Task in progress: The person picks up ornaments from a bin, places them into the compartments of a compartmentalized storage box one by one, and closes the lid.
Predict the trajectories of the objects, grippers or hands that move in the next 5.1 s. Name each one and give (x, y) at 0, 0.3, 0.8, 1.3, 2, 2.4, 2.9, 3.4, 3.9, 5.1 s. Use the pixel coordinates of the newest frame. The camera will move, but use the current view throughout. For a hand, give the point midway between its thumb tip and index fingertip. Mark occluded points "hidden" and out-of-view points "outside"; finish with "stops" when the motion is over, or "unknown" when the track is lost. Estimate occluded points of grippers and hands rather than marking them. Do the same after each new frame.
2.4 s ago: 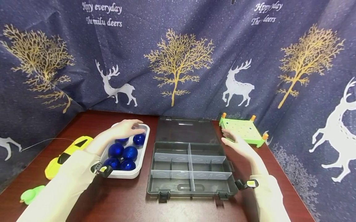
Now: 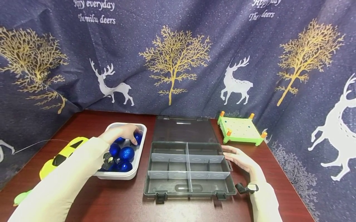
shiny blue ball ornament: (136, 138) (135, 137) (130, 130) (139, 122) (164, 113) (185, 117) (204, 129) (206, 139) (205, 146) (206, 149)
left hand: (136, 139) (134, 137) (130, 130) (138, 120) (163, 113) (184, 116) (204, 128) (207, 138) (207, 147) (209, 149)

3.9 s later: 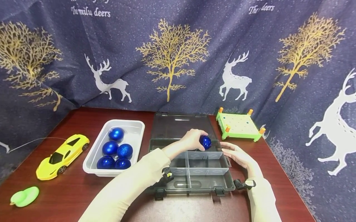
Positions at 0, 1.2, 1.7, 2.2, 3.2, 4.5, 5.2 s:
left hand: (206, 143) (207, 146) (207, 146) (207, 147) (184, 126) (124, 125) (121, 132)

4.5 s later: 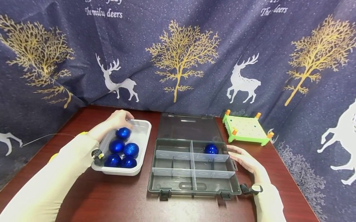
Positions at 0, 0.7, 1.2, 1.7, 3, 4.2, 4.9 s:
matte blue ball ornament: (123, 133) (123, 132) (124, 133) (126, 135) (131, 129) (167, 124) (178, 137)
left hand: (132, 124) (128, 131) (127, 133) (126, 136) (131, 129) (167, 125) (179, 138)

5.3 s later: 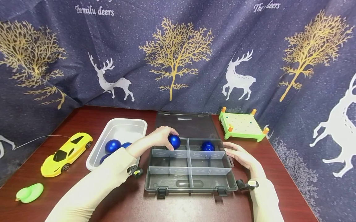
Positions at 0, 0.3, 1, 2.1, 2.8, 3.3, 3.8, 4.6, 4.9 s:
left hand: (175, 143) (175, 144) (174, 145) (173, 146) (160, 133) (141, 134) (132, 140) (130, 147) (129, 148)

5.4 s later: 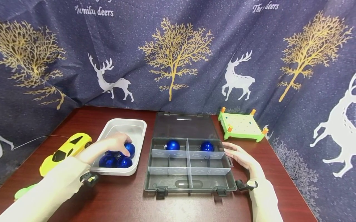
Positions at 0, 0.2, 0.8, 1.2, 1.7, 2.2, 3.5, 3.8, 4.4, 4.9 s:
glittery blue ball ornament: (128, 150) (129, 150) (129, 147) (130, 140) (137, 130) (162, 127) (221, 149) (221, 153) (220, 158) (220, 159)
left hand: (129, 150) (130, 150) (130, 147) (131, 139) (138, 129) (163, 126) (224, 147) (225, 152) (224, 158) (223, 161)

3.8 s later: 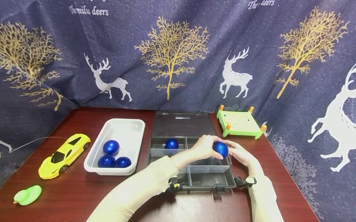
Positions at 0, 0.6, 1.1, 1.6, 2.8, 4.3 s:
glittery blue ball ornament: (220, 150) (219, 155) (219, 157) (219, 158) (216, 161) (215, 161)
left hand: (223, 150) (222, 156) (222, 158) (222, 159) (213, 161) (132, 134)

